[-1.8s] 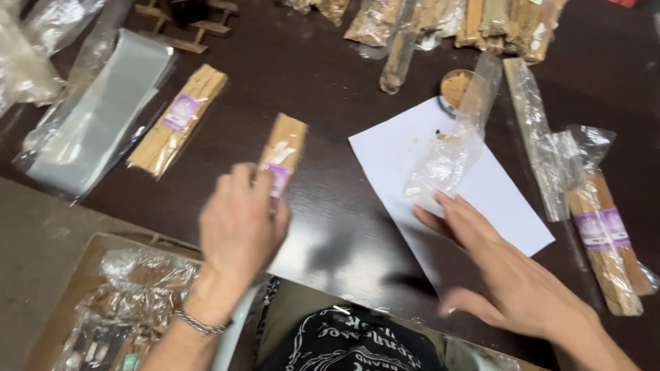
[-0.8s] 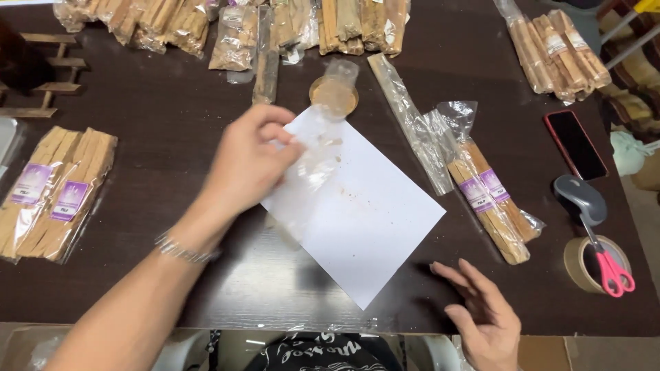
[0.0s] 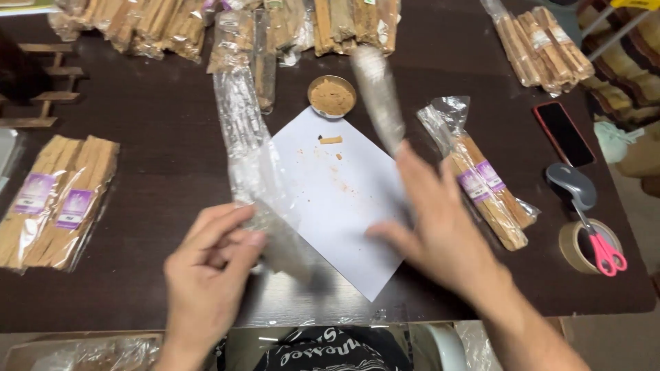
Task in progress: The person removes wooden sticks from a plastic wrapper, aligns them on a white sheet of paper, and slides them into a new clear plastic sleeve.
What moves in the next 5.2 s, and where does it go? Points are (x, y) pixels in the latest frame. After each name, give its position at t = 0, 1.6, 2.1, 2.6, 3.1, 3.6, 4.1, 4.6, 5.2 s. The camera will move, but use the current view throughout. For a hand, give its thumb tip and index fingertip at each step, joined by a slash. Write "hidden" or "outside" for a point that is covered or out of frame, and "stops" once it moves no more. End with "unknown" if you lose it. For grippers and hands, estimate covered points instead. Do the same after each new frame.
narrow pack of light wooden sticks with purple label: (475, 187) (475, 187) (473, 187) (462, 186) (364, 162) (323, 185) (286, 206) stops
pack of darker wooden sticks with purple label: (492, 176) (492, 176) (489, 191) (515, 207) (487, 196) (401, 181) (369, 220) (357, 249) (350, 259)
left hand: (257, 239)/(253, 213) (174, 188)/(163, 162) (481, 164)/(442, 133) (471, 144)/(470, 125) (354, 114)/(359, 78) (371, 186)/(364, 142) (388, 218)/(381, 224) (368, 248)/(347, 251) (370, 252)/(371, 247)
right hand: (373, 229)/(396, 155) (508, 211)/(516, 189) (481, 221)/(502, 194) (506, 242)/(519, 246) (491, 232)/(500, 216) (397, 228)/(408, 201) (434, 150)/(414, 127) (432, 84)/(399, 88) (386, 215)/(374, 139)

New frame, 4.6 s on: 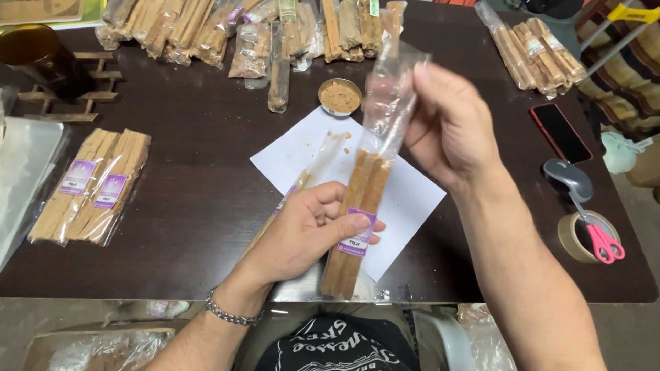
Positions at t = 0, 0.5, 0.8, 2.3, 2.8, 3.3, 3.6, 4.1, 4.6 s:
narrow pack of light wooden sticks with purple label: (294, 191) (294, 191) hidden (288, 159) (283, 164) stops
pack of darker wooden sticks with purple label: (358, 222) (351, 232) (348, 211) (412, 188) (396, 197) (384, 188) (377, 190) (399, 204) (412, 187)
left hand: (367, 220)/(349, 225) (369, 224)/(371, 223) (361, 204)/(344, 188) (309, 174)/(303, 156) (356, 170)/(377, 180) (392, 194)/(384, 176) (392, 188)/(363, 174) (401, 224)/(381, 188) (408, 148)/(413, 129)
right hand: (421, 73)/(394, 78) (382, 182)/(371, 118) (363, 169)/(367, 125) (419, 146)/(427, 104) (431, 152)/(415, 101) (434, 132)/(408, 102) (408, 183)/(409, 148) (433, 131)/(432, 132) (430, 121)/(431, 127)

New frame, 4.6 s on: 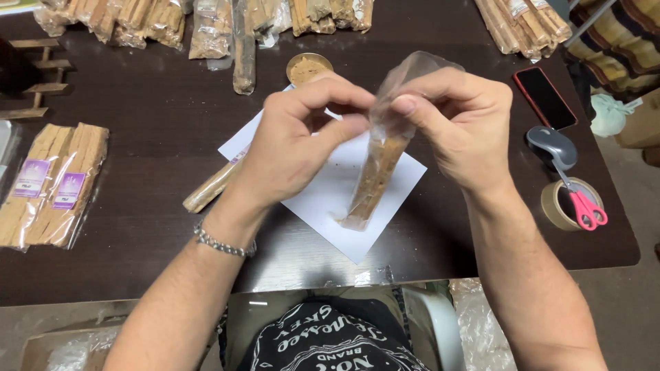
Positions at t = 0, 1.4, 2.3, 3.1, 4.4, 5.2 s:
pack of darker wooden sticks with purple label: (378, 170) (390, 124) (374, 124) (339, 185) (315, 218) (307, 192)
left hand: (372, 128)/(377, 107) (353, 200)/(329, 183) (358, 199)/(360, 183) (361, 95)/(355, 81) (329, 186)/(334, 186) (323, 222)/(301, 235)
right hand: (394, 97)/(396, 103) (391, 102)/(386, 78) (372, 95)/(367, 71) (328, 177)/(317, 155) (317, 197)/(300, 159) (316, 163)/(300, 145)

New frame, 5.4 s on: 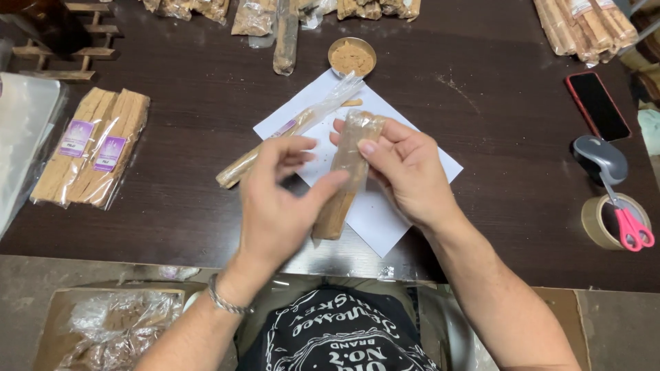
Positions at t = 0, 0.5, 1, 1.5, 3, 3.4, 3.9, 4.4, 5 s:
pack of darker wooden sticks with purple label: (345, 177) (349, 181) (357, 170) (352, 107) (348, 130) (343, 137) (343, 135) (334, 136) (333, 125)
left hand: (349, 180)/(316, 162) (367, 181)/(368, 188) (373, 184)/(376, 177) (229, 206)/(211, 166) (330, 276)/(335, 291) (326, 299)/(329, 293) (336, 309)/(343, 307) (312, 300)/(317, 281) (262, 271)/(258, 246)
right hand: (361, 145)/(346, 121) (352, 161)/(340, 142) (346, 159)/(342, 142) (340, 107)/(337, 82) (321, 142)/(323, 119) (320, 150)/(319, 118) (320, 150)/(317, 119) (318, 144)/(309, 116) (320, 131)/(311, 105)

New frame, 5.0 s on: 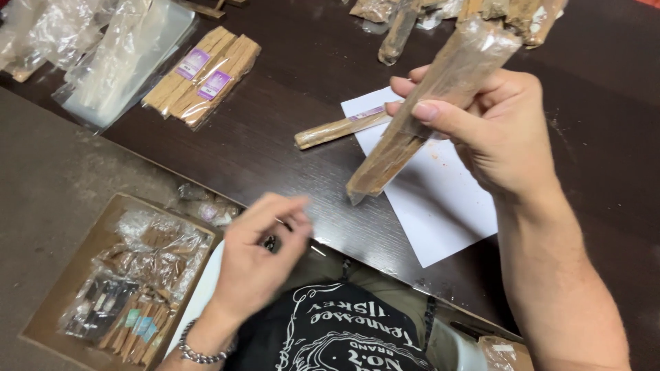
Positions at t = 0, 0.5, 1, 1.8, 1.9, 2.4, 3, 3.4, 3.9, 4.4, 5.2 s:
pack of darker wooden sticks with purple label: (431, 109) (436, 109) (438, 109) (421, 135) (425, 139) (431, 144) (424, 141) (414, 131) (416, 127) (416, 130) (419, 110)
left hand: (307, 227)/(312, 203) (251, 220)/(259, 189) (230, 175)/(212, 150) (390, 275)/(386, 297) (390, 276)/(389, 293) (380, 292)/(386, 285) (386, 295)/(389, 302) (374, 269)/(381, 260) (385, 170)/(372, 207) (400, 143)/(385, 192) (380, 148)/(321, 146)
right hand: (417, 110)/(416, 85) (422, 109)/(425, 86) (424, 108)/(427, 82) (407, 120)/(407, 98) (407, 124)/(409, 104) (411, 124)/(415, 112) (403, 127)/(405, 104) (396, 125)/(396, 91) (389, 126)/(387, 89) (385, 122)/(384, 88) (400, 107)/(396, 74)

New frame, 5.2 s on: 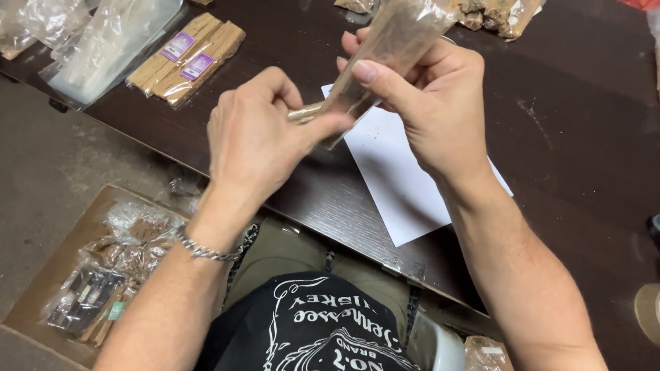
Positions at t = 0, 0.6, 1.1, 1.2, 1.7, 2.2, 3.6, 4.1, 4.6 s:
narrow pack of light wooden sticks with purple label: (309, 112) (309, 112) (309, 112) (309, 112) (309, 112) (309, 112) (367, 117) (385, 106) (413, 95)
pack of darker wooden sticks with purple label: (376, 67) (380, 65) (351, 62) (300, 56) (176, 36) (181, 19) (203, 26) stops
left hand: (352, 121)/(294, 118) (377, 110)/(354, 140) (334, 146)/(336, 129) (285, 128)/(287, 105) (177, 78)/(165, 58) (211, 75)/(186, 46) (312, 97)/(314, 89) (345, 66)/(342, 65) (379, 84)/(388, 75)
right hand: (360, 66)/(359, 38) (359, 96)/(367, 32) (358, 93)/(355, 50) (378, 99)/(384, 10) (577, 187)/(563, 131) (603, 309)/(588, 279) (405, 163)/(407, 141) (408, 164)/(407, 143) (408, 140)/(401, 121)

